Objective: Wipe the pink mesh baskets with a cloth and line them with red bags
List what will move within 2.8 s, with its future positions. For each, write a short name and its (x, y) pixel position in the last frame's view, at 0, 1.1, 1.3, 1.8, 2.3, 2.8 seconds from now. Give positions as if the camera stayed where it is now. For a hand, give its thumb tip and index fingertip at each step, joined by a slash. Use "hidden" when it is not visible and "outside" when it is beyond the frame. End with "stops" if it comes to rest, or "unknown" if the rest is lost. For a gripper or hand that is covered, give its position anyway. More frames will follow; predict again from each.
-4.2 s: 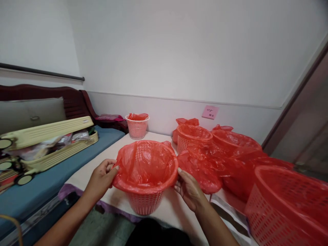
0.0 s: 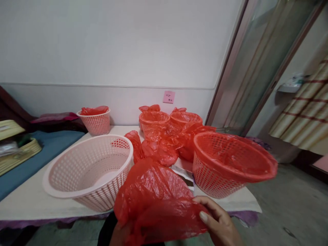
left hand: (138, 216)/(139, 211) (136, 205)/(139, 199) (139, 206)/(143, 192) (137, 199)/(140, 195) (143, 198)/(136, 181) (148, 226)/(153, 225)
right hand: (202, 207)/(195, 201) (207, 199)/(206, 194) (202, 199)/(200, 185) unknown

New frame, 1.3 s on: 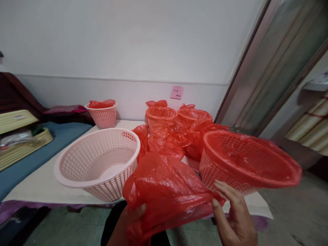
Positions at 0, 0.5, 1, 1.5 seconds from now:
red plastic bag: (165, 195) (157, 196) (162, 196) (160, 202)
left hand: (146, 202)/(149, 187) (144, 194)/(147, 190) (150, 194)/(142, 176) (155, 222)/(159, 220)

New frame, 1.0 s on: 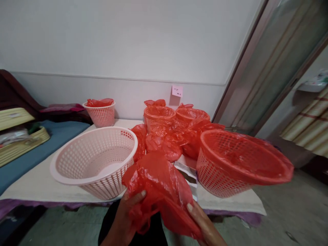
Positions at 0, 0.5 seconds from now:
red plastic bag: (159, 193) (157, 199)
left hand: (147, 190)/(140, 173) (151, 218)/(155, 217)

